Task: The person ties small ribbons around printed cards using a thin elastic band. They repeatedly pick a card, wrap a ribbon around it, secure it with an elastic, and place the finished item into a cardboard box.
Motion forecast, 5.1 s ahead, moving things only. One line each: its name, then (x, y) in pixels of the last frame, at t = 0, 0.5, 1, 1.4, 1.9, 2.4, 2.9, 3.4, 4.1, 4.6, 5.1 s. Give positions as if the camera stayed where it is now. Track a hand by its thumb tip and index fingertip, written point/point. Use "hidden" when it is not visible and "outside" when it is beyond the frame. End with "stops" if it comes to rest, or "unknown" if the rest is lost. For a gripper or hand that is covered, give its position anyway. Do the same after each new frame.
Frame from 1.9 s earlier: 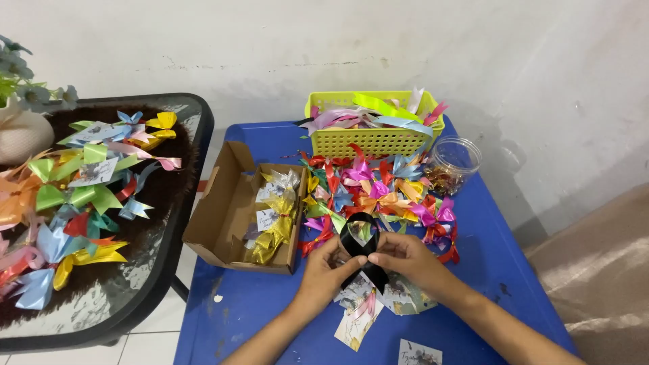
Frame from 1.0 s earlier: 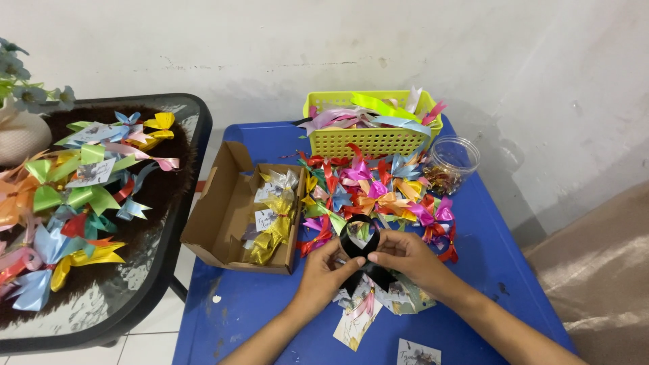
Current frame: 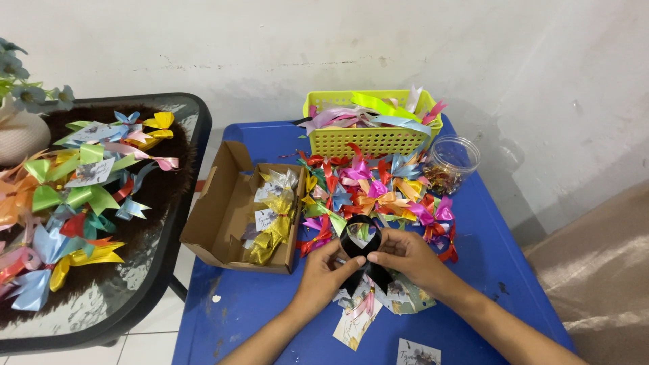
black ribbon: (362, 254) (362, 254) (362, 255) (372, 265) (367, 273) (368, 277) (367, 277) (367, 280) (371, 280) (367, 257) (366, 257)
left hand: (364, 259)/(363, 249) (363, 258)/(363, 243) (363, 261)/(364, 244) (371, 271)/(370, 267) (367, 267)/(365, 269) (369, 270)/(369, 267) (347, 269)/(367, 266) (367, 273)/(370, 271) (371, 275)/(367, 286) (359, 254)/(364, 256) (362, 258)/(368, 255)
right hand: (369, 257)/(371, 255) (368, 258)/(370, 257) (377, 243)/(368, 247) (377, 247)/(380, 253) (367, 261)/(371, 264) (368, 268)/(371, 266) (370, 265)/(375, 266) (368, 268)/(369, 269) (369, 260)/(365, 252) (369, 258)/(365, 230) (370, 252)/(366, 240)

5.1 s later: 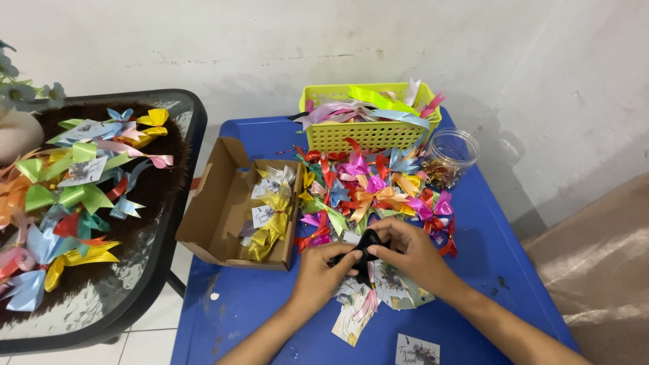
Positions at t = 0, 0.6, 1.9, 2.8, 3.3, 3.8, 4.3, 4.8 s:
light blue ribbon bow: (404, 161) (404, 161) (404, 161) (404, 161) (390, 168) (394, 174) (393, 182) (391, 183)
left hand: (361, 254)/(367, 251) (364, 256)/(365, 254) (359, 253)/(359, 252) (358, 254)/(360, 253) (358, 254)/(360, 253) (358, 254)/(360, 254) (358, 254)/(360, 252) (351, 247)/(353, 248)
right hand: (369, 248)/(365, 237) (368, 251)/(362, 236) (389, 221)/(378, 215) (375, 206)/(370, 190) (395, 200)/(389, 184) (410, 194)/(415, 184) (411, 192)/(408, 188) (400, 197)/(405, 175)

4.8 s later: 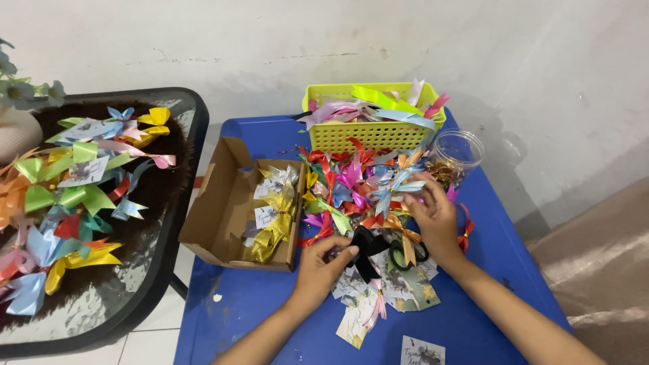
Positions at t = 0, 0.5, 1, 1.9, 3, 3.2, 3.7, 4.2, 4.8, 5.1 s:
black ribbon: (367, 248) (361, 244) (369, 255) (367, 253) (358, 240) (358, 239) (356, 238) (361, 245) stops
light blue ribbon bow: (398, 186) (393, 198) stops
left hand: (356, 249)/(358, 251) (349, 244)/(351, 247) (362, 256)/(362, 253) (359, 254)/(359, 253) (345, 243)/(348, 240) (346, 243)/(344, 242) (344, 241)/(342, 244) (352, 247)/(351, 250) stops
right hand: (406, 200)/(411, 177) (384, 239)/(373, 223) (368, 251)/(364, 241) (372, 251)/(367, 232) (377, 248)/(374, 225) (380, 243)/(376, 237) (379, 242)/(385, 210) (373, 248)/(364, 229) (382, 237)/(368, 228) (380, 238)/(369, 225)

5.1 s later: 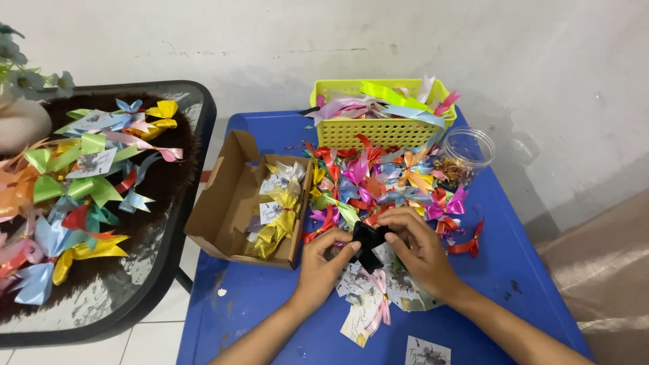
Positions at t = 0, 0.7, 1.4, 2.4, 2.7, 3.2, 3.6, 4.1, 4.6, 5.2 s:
gold twist tie: hidden hidden hidden hidden hidden hidden (461, 141) (438, 181) (385, 242) (368, 262)
right hand: (387, 235)/(376, 222) (478, 136)/(471, 134) (471, 153)/(469, 158) (459, 176)/(450, 181) (462, 173)/(449, 181) (474, 156)/(459, 172) (461, 130)/(459, 129) (462, 174)/(464, 163) (383, 265)/(378, 253) (379, 267)/(373, 268)

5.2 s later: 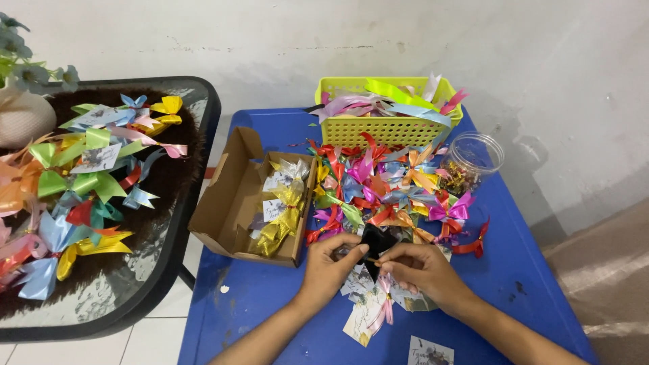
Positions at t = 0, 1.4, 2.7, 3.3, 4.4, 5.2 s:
right hand: (384, 266)/(378, 267) (381, 262)/(373, 271) (384, 259)/(379, 255) (381, 257)/(379, 261) (396, 243)/(398, 205) (387, 265)/(384, 237)

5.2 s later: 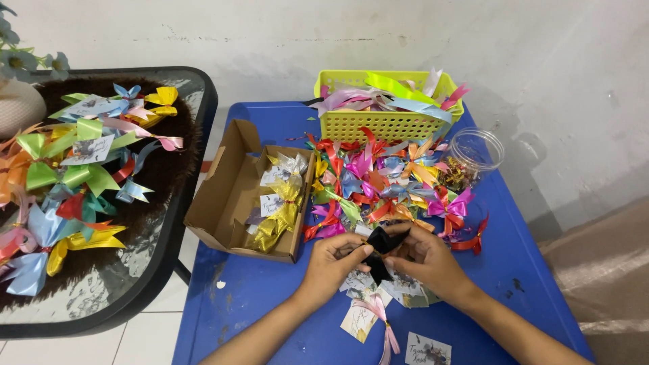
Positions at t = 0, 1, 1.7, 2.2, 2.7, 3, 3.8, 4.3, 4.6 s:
black ribbon: (380, 247) (383, 257) (381, 264) (381, 269) (381, 270) (381, 268) (380, 262) stops
gold twist tie: (371, 248) (377, 248) hidden hidden hidden hidden hidden (384, 244) (381, 246)
left hand: (371, 250)/(375, 248) (379, 258)/(380, 260) (381, 263)/(386, 262) (379, 266)/(384, 269) (378, 269)/(387, 268) (388, 267)/(389, 264) (384, 260)/(380, 267) (383, 261)/(385, 246) (381, 255)/(378, 251)
right hand: (386, 261)/(383, 234) (393, 256)/(381, 249) (385, 258)/(378, 251) (381, 264)/(378, 257) (380, 267)/(376, 259) (382, 266)/(377, 258) (381, 264)/(379, 238) (382, 262)/(385, 241) (384, 265)/(386, 244)

